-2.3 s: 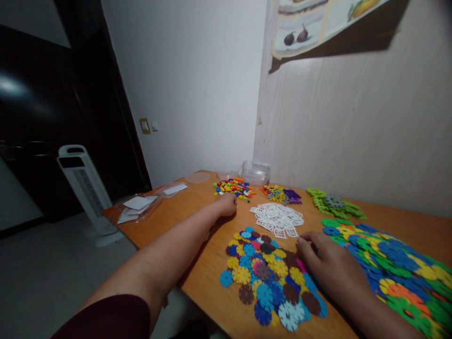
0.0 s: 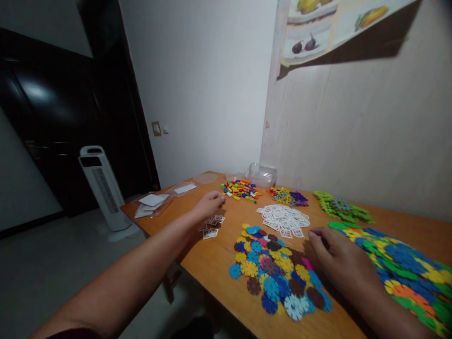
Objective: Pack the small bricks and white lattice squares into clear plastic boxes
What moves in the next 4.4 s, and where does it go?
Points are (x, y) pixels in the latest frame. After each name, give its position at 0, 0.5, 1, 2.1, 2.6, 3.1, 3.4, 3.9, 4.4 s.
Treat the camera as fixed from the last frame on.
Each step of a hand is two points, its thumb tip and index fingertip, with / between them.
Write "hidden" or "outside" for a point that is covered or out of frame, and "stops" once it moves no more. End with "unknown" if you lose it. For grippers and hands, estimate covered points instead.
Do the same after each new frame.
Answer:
white lattice square: (219, 219) (224, 216) (234, 212) stops
white lattice square: (210, 234) (218, 228) (225, 222) stops
left hand: (226, 199)/(226, 204) (230, 223)/(223, 212) (237, 210)/(235, 213) (235, 205)/(234, 202) (228, 218)/(227, 210) (230, 211)/(232, 203) (248, 197)/(245, 194) (230, 216)/(229, 211) (229, 216)/(227, 211)

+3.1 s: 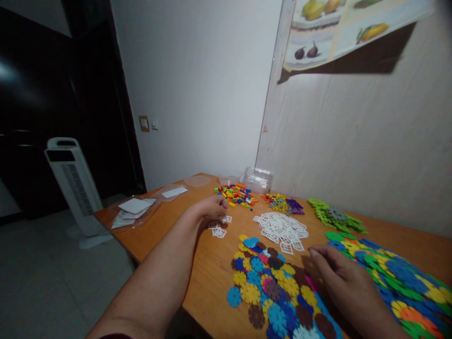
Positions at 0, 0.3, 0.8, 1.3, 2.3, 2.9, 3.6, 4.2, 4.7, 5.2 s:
white lattice square: (227, 219) (227, 219) (227, 219) (227, 219) hidden (245, 211) hidden hidden hidden hidden
left hand: (225, 220)/(227, 211) (246, 206)/(242, 201) (225, 225)/(224, 219) (224, 226)/(222, 220) (228, 220)/(225, 215) (244, 211)/(242, 208) (219, 222)/(214, 215) (241, 207)/(237, 205) (219, 226)/(216, 223) unknown

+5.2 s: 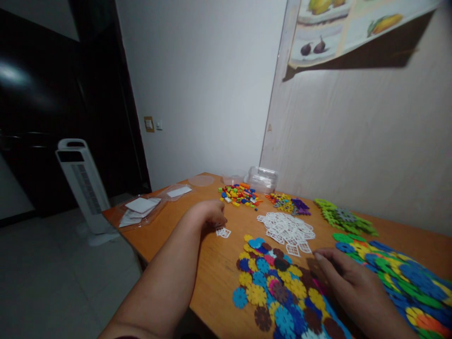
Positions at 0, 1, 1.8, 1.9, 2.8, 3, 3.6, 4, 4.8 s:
white lattice square: (220, 232) (220, 232) (220, 232) (220, 232) (228, 217) (228, 217) hidden hidden hidden
white lattice square: (225, 234) (225, 234) (225, 234) (225, 234) (225, 234) (225, 234) (225, 234) (234, 219) (274, 220)
right hand: (316, 258)/(313, 262) (314, 259)/(312, 263) (316, 260)/(313, 263) (316, 260)/(313, 262) (316, 260)/(312, 263) (316, 259)/(313, 263) (315, 259)/(312, 263) (316, 258)/(313, 262) (316, 257)/(310, 251)

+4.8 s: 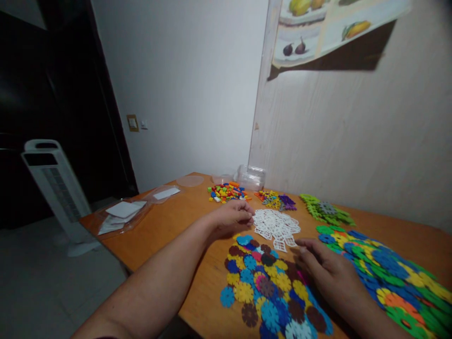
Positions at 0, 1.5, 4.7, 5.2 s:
left hand: (253, 219)/(252, 216) (262, 242)/(266, 238) (219, 188)/(219, 195) unknown
right hand: (301, 250)/(295, 245) (287, 263)/(278, 241) (323, 233)/(318, 239) (290, 257)/(301, 279)

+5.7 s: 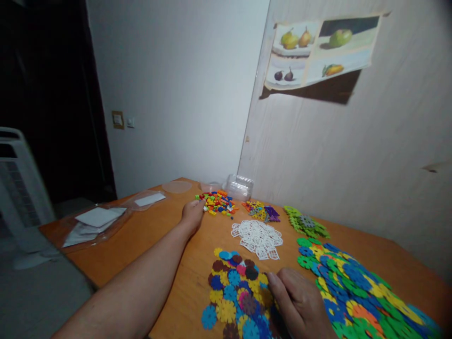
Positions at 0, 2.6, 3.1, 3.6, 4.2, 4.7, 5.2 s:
left hand: (206, 200)/(205, 209) (192, 197)/(192, 208) (199, 199)/(197, 209) stops

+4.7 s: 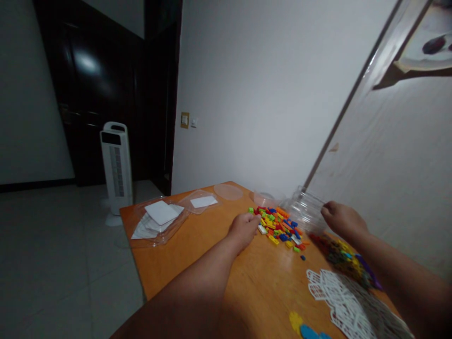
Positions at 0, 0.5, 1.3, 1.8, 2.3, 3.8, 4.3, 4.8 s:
clear plastic box: (309, 207) (317, 202) (257, 248) (261, 251) (261, 249) (242, 232) stops
small yellow bricks: hidden hidden hidden hidden hidden (272, 239) (274, 237) (269, 228)
left hand: (259, 216)/(256, 229) (259, 214)/(256, 226) (234, 195)/(243, 210) (232, 196)/(244, 209) (232, 196)/(244, 208) (230, 193)/(232, 199) (242, 212)/(240, 210) (238, 215)/(235, 211)
right hand: (324, 210)/(324, 211) (330, 204)/(331, 206) (278, 269)/(278, 271) (298, 240)/(295, 243) (281, 243)/(283, 246) unknown

